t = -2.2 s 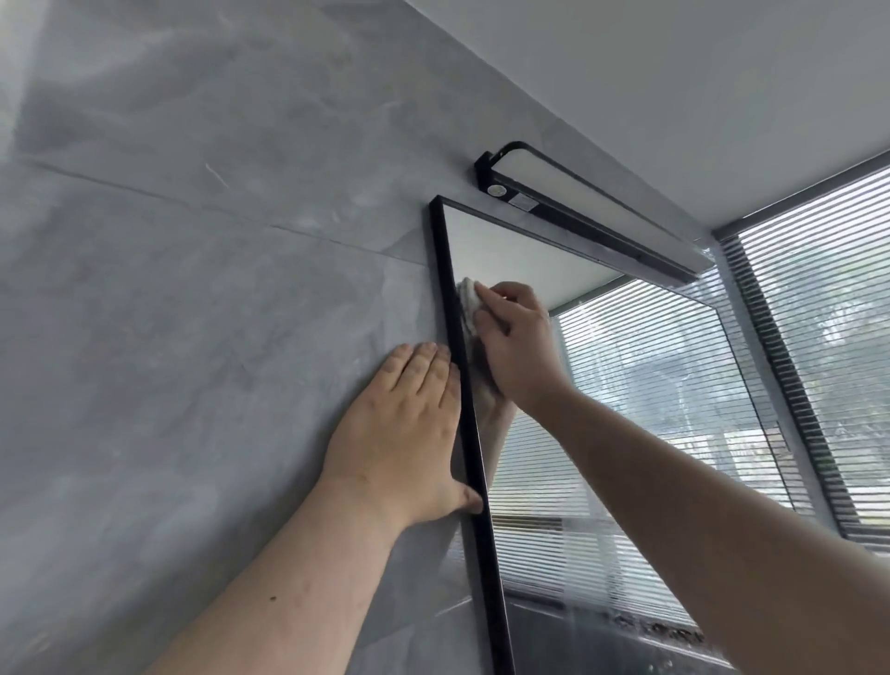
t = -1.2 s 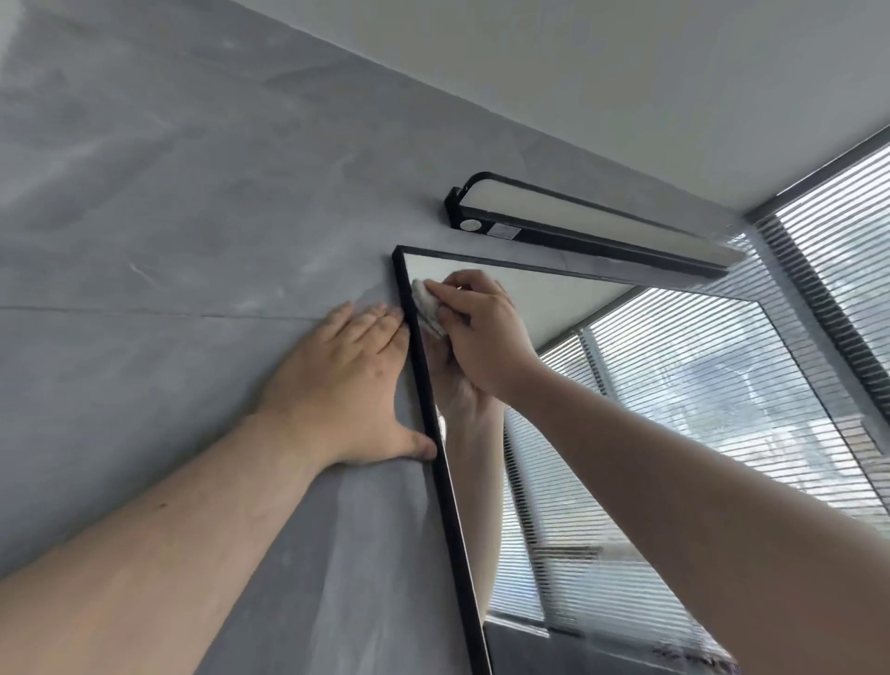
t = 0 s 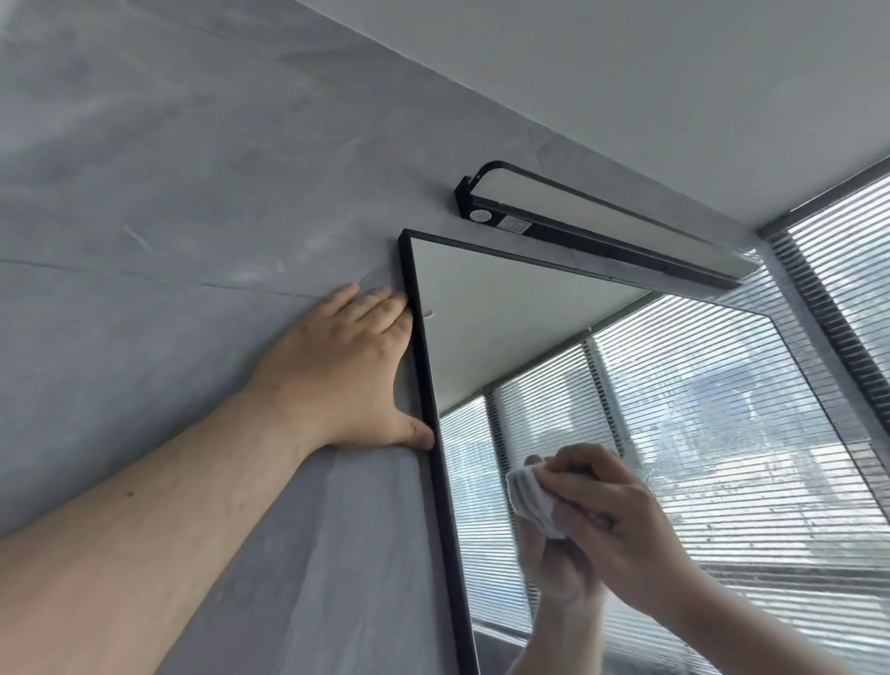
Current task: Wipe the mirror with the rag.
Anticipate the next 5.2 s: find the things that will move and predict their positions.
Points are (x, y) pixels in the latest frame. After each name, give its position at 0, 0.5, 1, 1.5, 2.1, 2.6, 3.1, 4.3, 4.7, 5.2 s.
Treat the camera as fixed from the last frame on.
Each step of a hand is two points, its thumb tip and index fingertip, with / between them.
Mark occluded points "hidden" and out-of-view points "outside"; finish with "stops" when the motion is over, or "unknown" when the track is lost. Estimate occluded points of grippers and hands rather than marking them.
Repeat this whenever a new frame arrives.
light gray rag: (535, 498) (463, 261) (485, 384) (483, 311) (462, 406) (446, 312) (439, 335) (516, 643) (530, 497) (532, 626)
left hand: (446, 434)/(415, 293) (446, 435)/(415, 295) (446, 438)/(414, 296) (446, 433)/(415, 295) (447, 435)/(414, 297) (445, 432)/(415, 295) (446, 435)/(415, 296) (428, 445)/(400, 352) (464, 568)/(416, 406) (477, 609)/(421, 411)
right hand: (543, 499)/(525, 478) (467, 256)/(461, 240) (494, 385)/(483, 365) (488, 310)/(482, 291) (467, 413)/(457, 388) (455, 314)/(446, 287) (431, 322)/(428, 299) (527, 647)/(509, 609) (538, 492)/(530, 473) (534, 628)/(525, 603)

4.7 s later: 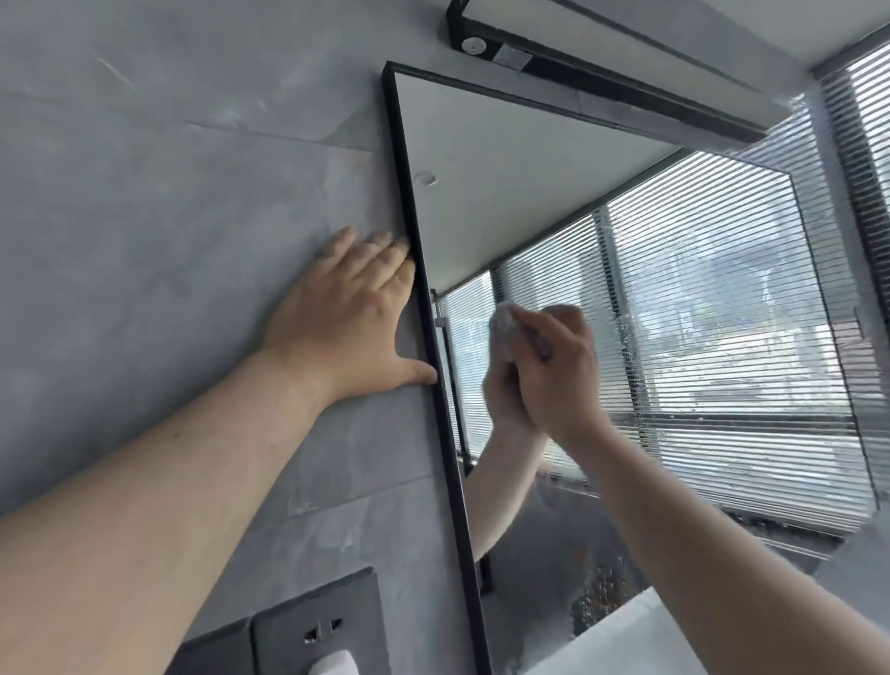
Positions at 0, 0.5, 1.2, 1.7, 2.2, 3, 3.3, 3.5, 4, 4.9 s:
light gray rag: (506, 330) (499, 419) (568, 353) (502, 550) (574, 429) (550, 480) (520, 513) (582, 427) (494, 549) (510, 610)
left hand: (444, 374)/(405, 251) (453, 400)/(410, 255) (452, 399)/(414, 271) (446, 405)/(404, 290) (446, 418)/(417, 304) (443, 414)/(415, 308) (441, 415)/(413, 309) (440, 415)/(412, 309) (439, 418)/(412, 317) (464, 492)/(415, 348)
right hand: (513, 325)/(508, 312) (501, 419)/(495, 404) (568, 342)/(564, 342) (512, 556)/(503, 530) (571, 427)/(568, 422) (556, 475)/(561, 477) (534, 539)/(525, 517) (594, 447)/(586, 424) (500, 581)/(497, 530) (521, 641)/(514, 605)

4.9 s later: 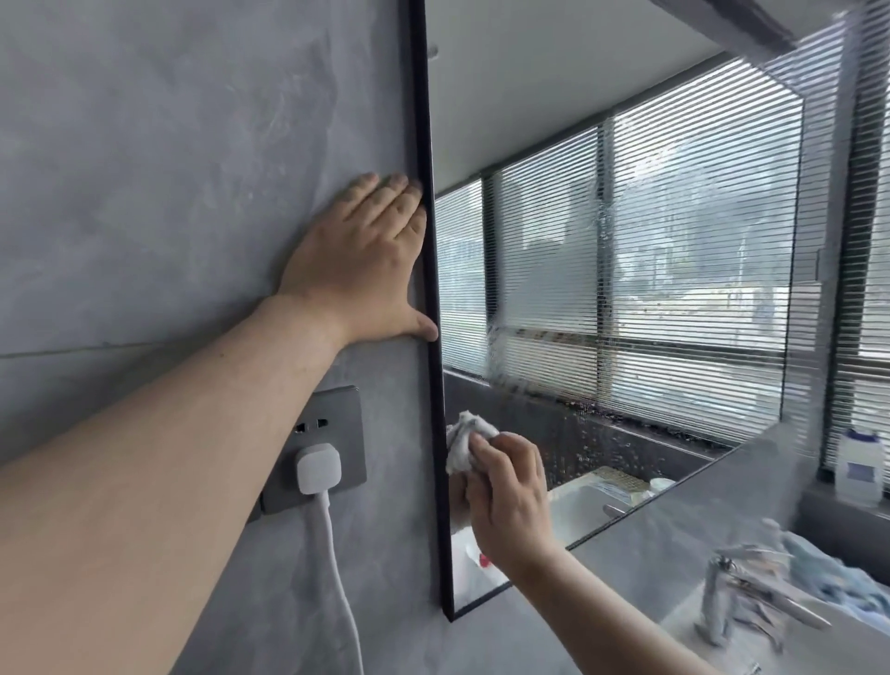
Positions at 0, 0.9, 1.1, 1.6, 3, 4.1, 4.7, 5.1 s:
light gray rag: (469, 440) (510, 447) (546, 530) (463, 474) (538, 531) (515, 412) (569, 511) (566, 345)
left hand: (443, 333)/(409, 199) (434, 332)/(410, 221) (438, 331)/(411, 220) (441, 331)/(414, 217) (440, 328)/(412, 220) stops
right hand: (475, 462)/(472, 437) (515, 456)/(518, 439) (561, 515)/(563, 515) (460, 491)/(465, 468) (541, 535)/(540, 528) (532, 416)/(526, 409) (581, 526)/(578, 511) (577, 350)/(580, 331)

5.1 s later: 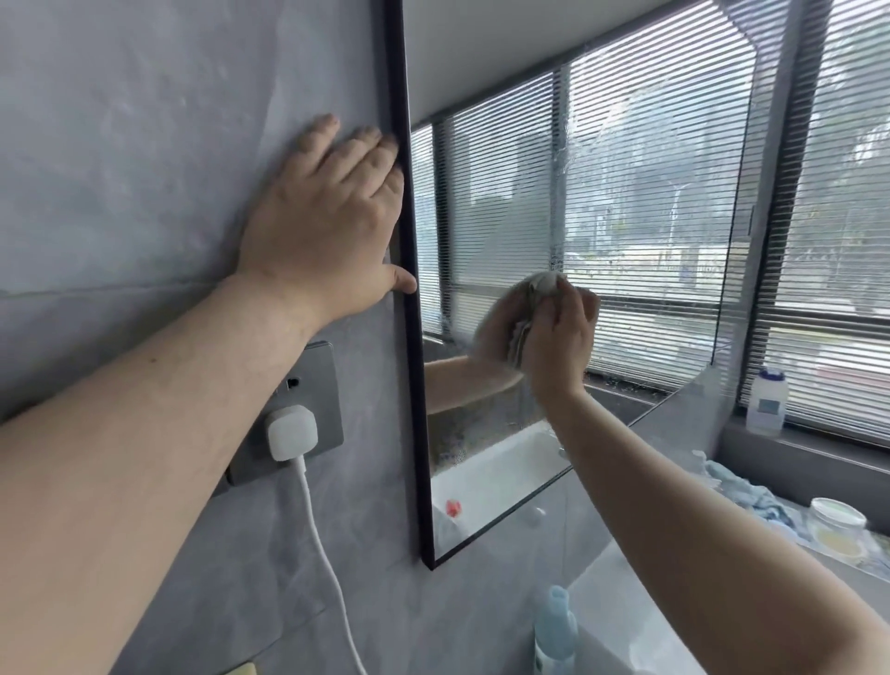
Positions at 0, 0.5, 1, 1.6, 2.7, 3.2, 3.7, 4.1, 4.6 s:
light gray rag: (540, 295) (525, 286) (466, 370) (472, 167) (469, 413) (443, 280) (511, 265) (499, 281) (561, 122)
left hand: (415, 278)/(379, 154) (414, 280)/(380, 157) (412, 283)/(378, 160) (411, 284)/(378, 160) (408, 283)/(378, 165) (406, 289)/(374, 171) (403, 294)/(371, 181) (387, 299)/(367, 205) (412, 190)/(350, 49)
right hand: (551, 300)/(553, 281) (538, 285)/(533, 266) (473, 387)/(468, 357) (479, 146)/(479, 165) (453, 441)/(431, 431) (461, 290)/(443, 256) (526, 274)/(515, 242) (515, 288)/(502, 258) (577, 116)/(564, 103)

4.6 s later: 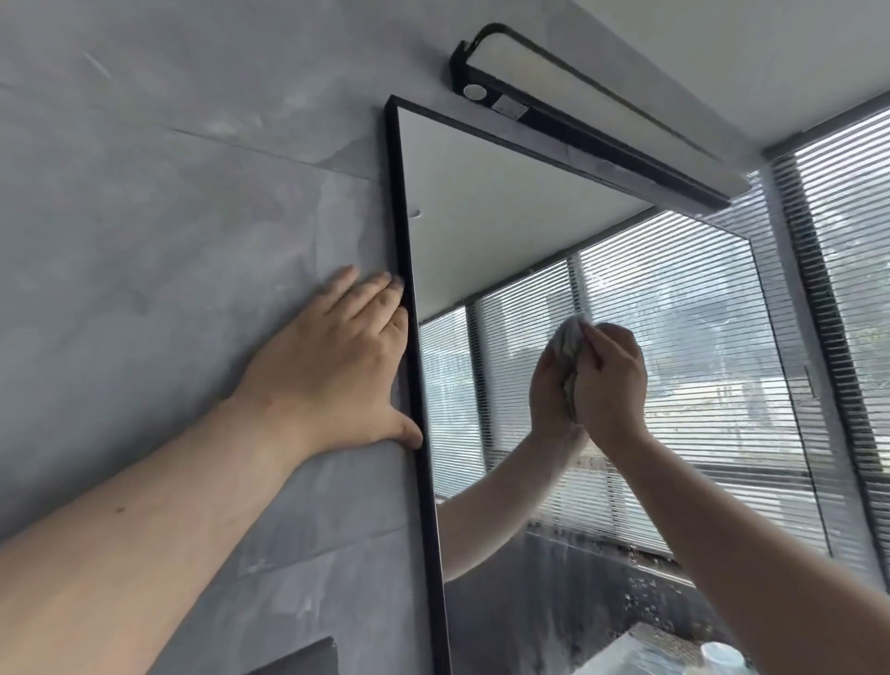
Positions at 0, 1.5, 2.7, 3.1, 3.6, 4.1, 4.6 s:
light gray rag: (573, 345) (563, 284) (575, 416) (507, 549) (503, 408) (439, 345) (424, 248)
left hand: (427, 449)/(374, 325) (431, 441)/(374, 331) (430, 443)/(392, 307) (430, 447)/(389, 308) (436, 437)/(408, 290) stops
right hand: (588, 340)/(573, 329) (573, 288)/(557, 282) (587, 424)/(576, 416) (522, 560)/(510, 525) (515, 420)/(506, 398) (455, 355)/(441, 322) (434, 257)/(421, 226)

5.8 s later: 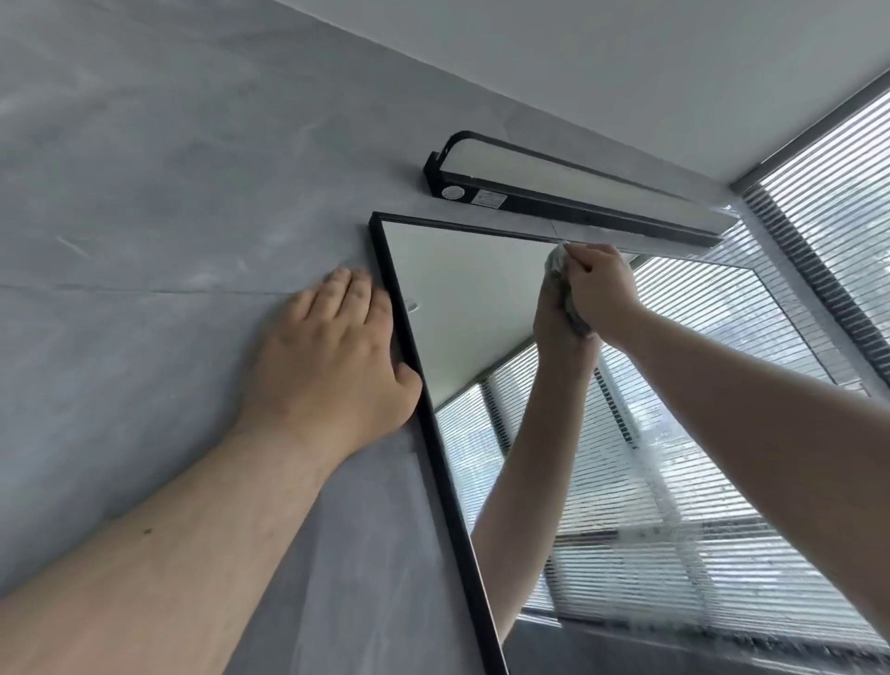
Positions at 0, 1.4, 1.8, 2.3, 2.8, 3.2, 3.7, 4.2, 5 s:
light gray rag: (563, 271) (477, 475) (455, 275) (515, 260) (529, 253) (396, 243) (606, 334) (399, 300) (460, 381)
left hand: (404, 350)/(378, 275) (399, 356)/(375, 280) (436, 416)/(397, 283) (450, 445)/(397, 281) (451, 444)/(398, 281) (452, 446)/(398, 281) (451, 447)/(395, 284) (451, 454)/(402, 291) (448, 448)/(393, 292)
right hand: (567, 258)/(549, 274) (497, 462)/(467, 438) (451, 268)/(446, 261) (512, 252)/(496, 269) (537, 252)/(520, 269) (401, 240)/(394, 228) (619, 311)/(596, 322) (406, 298)/(395, 280) (477, 377)/(449, 369)

